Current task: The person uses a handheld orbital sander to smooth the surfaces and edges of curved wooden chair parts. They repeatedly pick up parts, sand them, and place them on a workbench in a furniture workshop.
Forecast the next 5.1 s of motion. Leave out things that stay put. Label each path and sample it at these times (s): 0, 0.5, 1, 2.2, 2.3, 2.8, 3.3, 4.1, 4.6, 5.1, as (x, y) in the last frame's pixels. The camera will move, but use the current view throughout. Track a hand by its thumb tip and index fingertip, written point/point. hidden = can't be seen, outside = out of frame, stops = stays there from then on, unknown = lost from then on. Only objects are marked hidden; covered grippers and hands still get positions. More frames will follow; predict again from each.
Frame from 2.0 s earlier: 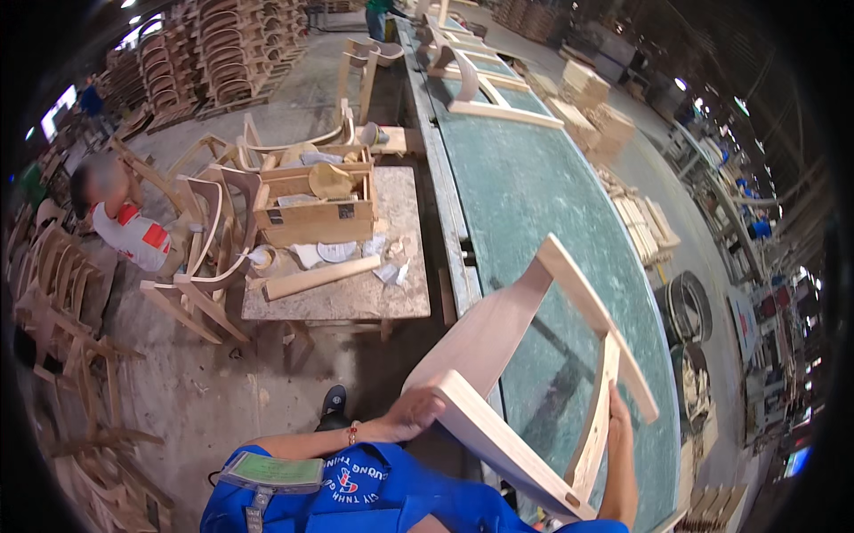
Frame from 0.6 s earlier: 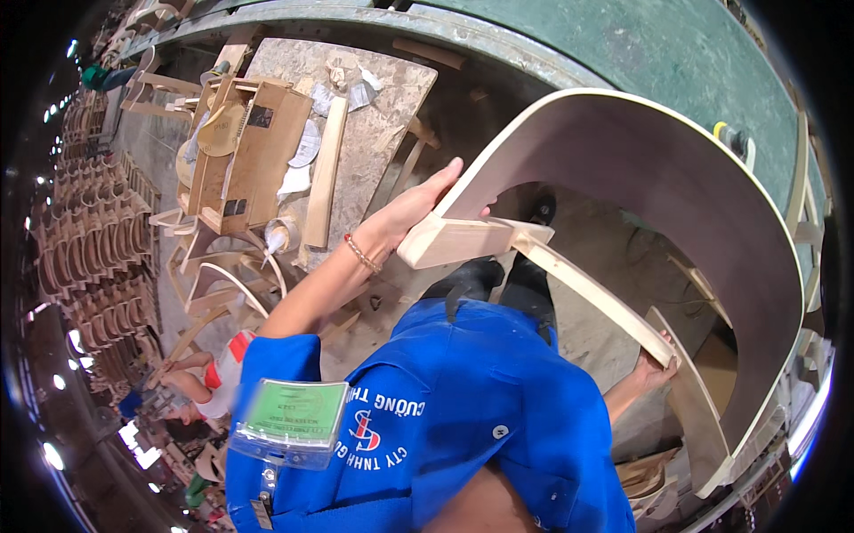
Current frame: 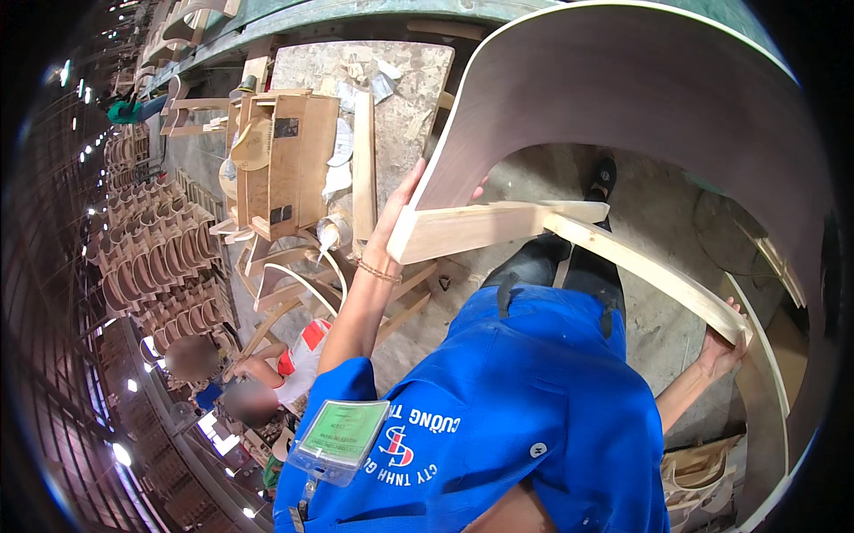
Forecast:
wooden chair frame with curved backrest: (654, 93) (597, 64) (595, 83) (676, 224) (676, 236) (673, 293) (664, 292) (711, 278) (608, 211) (629, 312)
left hand: (422, 161)/(469, 162) (408, 211)/(439, 198) (408, 230)/(437, 215) (489, 260)/(516, 259) (492, 270)/(520, 269) (503, 300)/(527, 301) (520, 304)/(540, 310) (492, 489)/(536, 449) (518, 502)/(571, 446) (557, 518)/(613, 461)
right hand: (740, 330)/(743, 310) (751, 287)/(756, 267) (734, 323)/(747, 297) (711, 405)/(711, 391) (702, 412)/(704, 398) (674, 447)/(679, 428) (670, 342)/(671, 319) (651, 291)/(642, 260) (636, 286)/(631, 252) (636, 312)/(625, 270)

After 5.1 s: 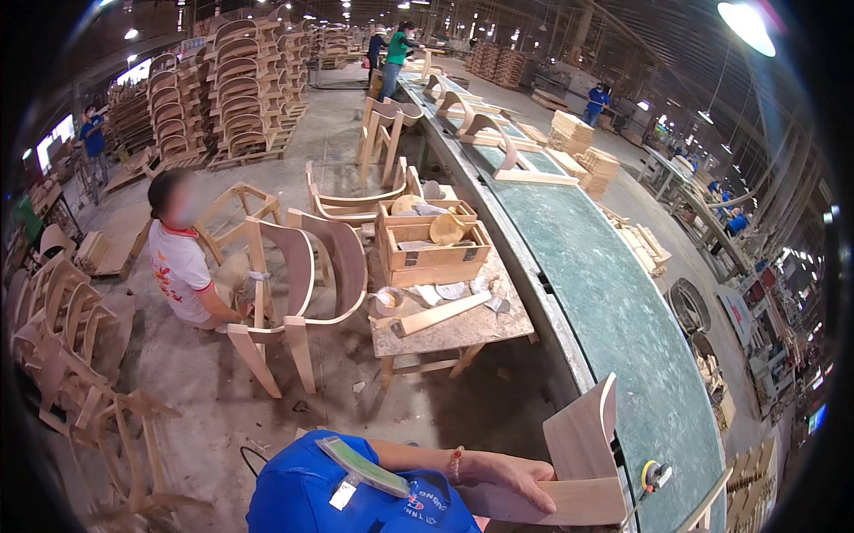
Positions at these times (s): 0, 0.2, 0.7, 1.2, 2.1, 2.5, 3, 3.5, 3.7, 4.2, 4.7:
wooden chair frame with curved backrest: (583, 429) (593, 442) (563, 458) (537, 460) (537, 473) (506, 464) (498, 468) (500, 469) (498, 468) (502, 472) (524, 489)
left hand: (551, 509)/(556, 508) (571, 519)/(569, 517) (539, 529)/(527, 532) (508, 529)/(493, 530) (447, 518)/(424, 504) (427, 509)/(402, 498) (422, 505)/(394, 497) (426, 500)/(394, 492) (422, 499)/(392, 490) (470, 479)/(462, 497) (492, 468)/(464, 487)
right hand: (538, 480)/(533, 467) (560, 473)/(551, 458) (571, 477)/(556, 468) (564, 482)/(542, 478) (544, 506)/(536, 500) (524, 494)/(509, 495) (518, 499)/(507, 515) (526, 495)/(500, 499) (521, 496)/(499, 498) (478, 510)/(475, 497) (506, 515)/(497, 504)

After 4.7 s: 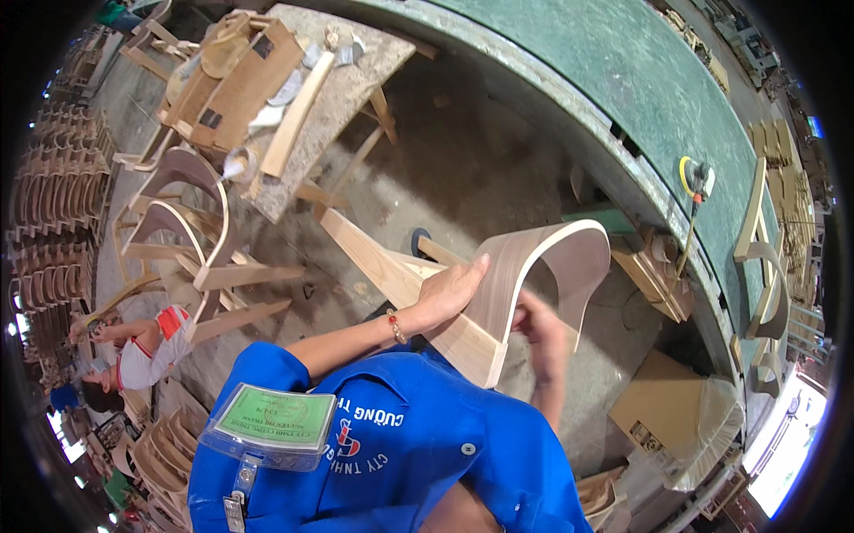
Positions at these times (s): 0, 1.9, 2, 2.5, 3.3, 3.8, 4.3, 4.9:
wooden chair frame with curved backrest: (540, 260) (586, 147) (587, 131) (573, 127) (526, 119) (552, 133) (559, 136) (577, 134)
orbital sander with yellow pad: (697, 177) (697, 177) (697, 177) (704, 194) (592, 82) (602, 167) (595, 173) (547, 126)
left hand: (482, 256)/(470, 286) (440, 123)/(435, 139) (440, 127)/(439, 140) (445, 138)/(440, 146) (457, 140)/(453, 145) (465, 146)/(454, 146) (466, 140)/(455, 150) (465, 159)/(453, 141)
right hand: (534, 312)/(517, 294) (661, 253)/(658, 252) (702, 229)/(708, 229) (702, 196)/(716, 191) (592, 98)/(572, 94) (590, 144)/(576, 153) (607, 174)/(591, 176) (569, 134)/(566, 136)

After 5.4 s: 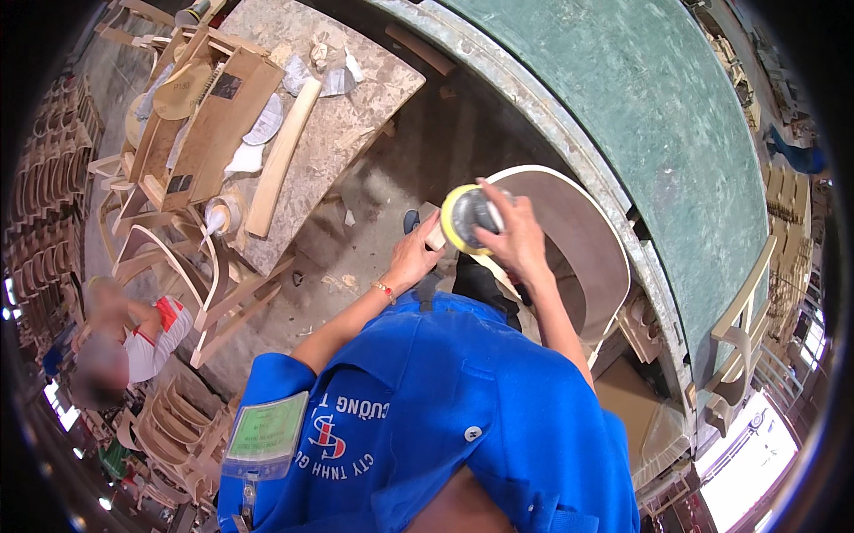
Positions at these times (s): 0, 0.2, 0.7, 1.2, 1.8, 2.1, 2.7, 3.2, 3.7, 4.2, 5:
wooden chair frame with curved backrest: (584, 240) (583, 236) (583, 234) (582, 232) (591, 237) (583, 230) (587, 227) (601, 235) (583, 212) (587, 231) (561, 202)
orbital sander with yellow pad: (474, 219) (465, 199) (480, 182) (461, 193) (498, 174) (463, 178) (507, 253) (587, 377) (584, 276) (477, 187) (551, 254)
left hand: (443, 248)/(438, 210) (443, 250)/(437, 215) (441, 252)/(434, 212) (443, 248)/(435, 212) (441, 247)/(435, 208) (442, 245)/(433, 211) (414, 214)/(417, 194) (437, 205)/(424, 205) (435, 227)/(428, 208) (442, 243)/(429, 217) (448, 222)/(444, 198)
right hand: (480, 233)/(484, 182) (469, 217)/(472, 166) (478, 199)/(483, 149) (465, 208)/(469, 158) (493, 194)/(497, 143) (463, 193)/(465, 143) (499, 276)/(517, 222) (586, 384)/(616, 369) (590, 291)/(619, 254) (481, 206)/(473, 157) (564, 268)/(577, 210)

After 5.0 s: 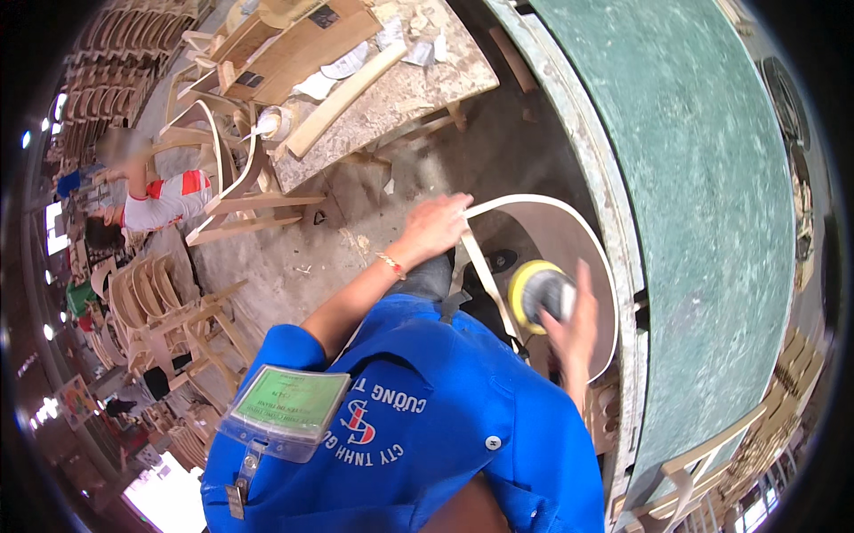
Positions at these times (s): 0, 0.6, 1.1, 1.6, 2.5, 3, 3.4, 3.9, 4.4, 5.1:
orbital sander with yellow pad: (543, 297) (695, 278) (690, 298) stops
long slightly curved wooden stick: (344, 97) (344, 97) (362, 91) (564, 208) (490, 195) (491, 249) (548, 362) (563, 388) (555, 373) (593, 280)
thin chisel with taped handle: hidden hidden (315, 113) (321, 110) (436, 211) (473, 196) (480, 140) (513, 180) stops
left hand: (460, 220)/(467, 198) (395, 146)/(392, 136) (342, 145)/(322, 131) (316, 131)/(310, 119) (438, 222)/(453, 222) (461, 236)/(476, 225) (467, 169)/(483, 159) (488, 195)/(502, 198) stops
right hand: (548, 314)/(584, 263) (694, 269)/(719, 261) (469, 187)/(465, 153) (579, 191)/(565, 187) (477, 190)/(473, 180) (443, 274)/(481, 260) (525, 361)/(536, 361) (548, 381)/(557, 378) (539, 370)/(547, 367) (589, 268)/(615, 249)

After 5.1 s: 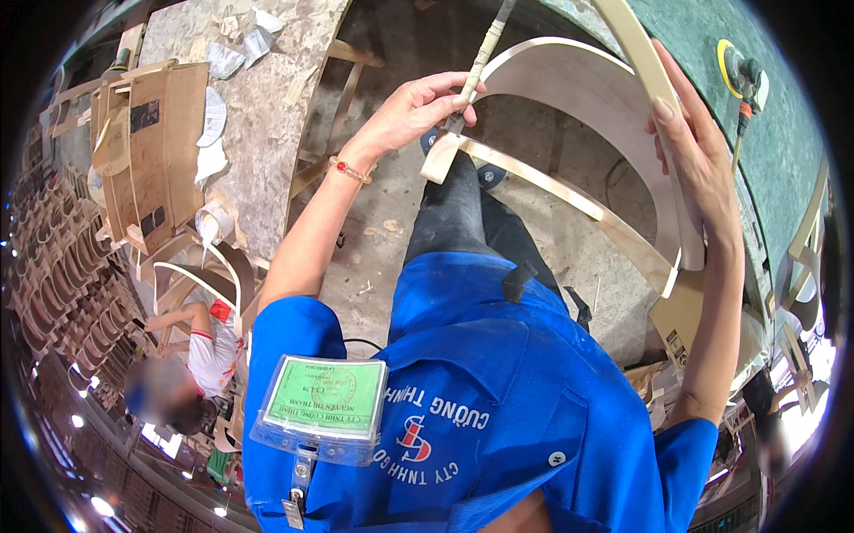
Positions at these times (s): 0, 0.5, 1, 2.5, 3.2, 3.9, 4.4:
wooden chair frame with curved backrest: (594, 87) (594, 87) (594, 87) (594, 87) (642, 125) (596, 112) (637, 127)
long slightly curved wooden stick: (664, 113) (656, 108) (664, 110) (434, 222) (691, 298) (734, 217) (754, 260)
thin chisel with taped handle: (482, 60) (481, 62) (487, 61) (254, 132) stops
left hand: (467, 99)/(484, 89) (466, 101)/(482, 93) (466, 105)/(482, 96) (354, 120)/(352, 101) (414, 130)/(404, 120) (399, 128)/(390, 124) (654, 267)/(640, 253)
right hand: (654, 102)/(652, 59) (647, 96)/(638, 48) (663, 110)/(656, 58) (461, 253)/(459, 209) (680, 298)/(686, 296) (734, 205)/(744, 204) (761, 254)/(768, 249)

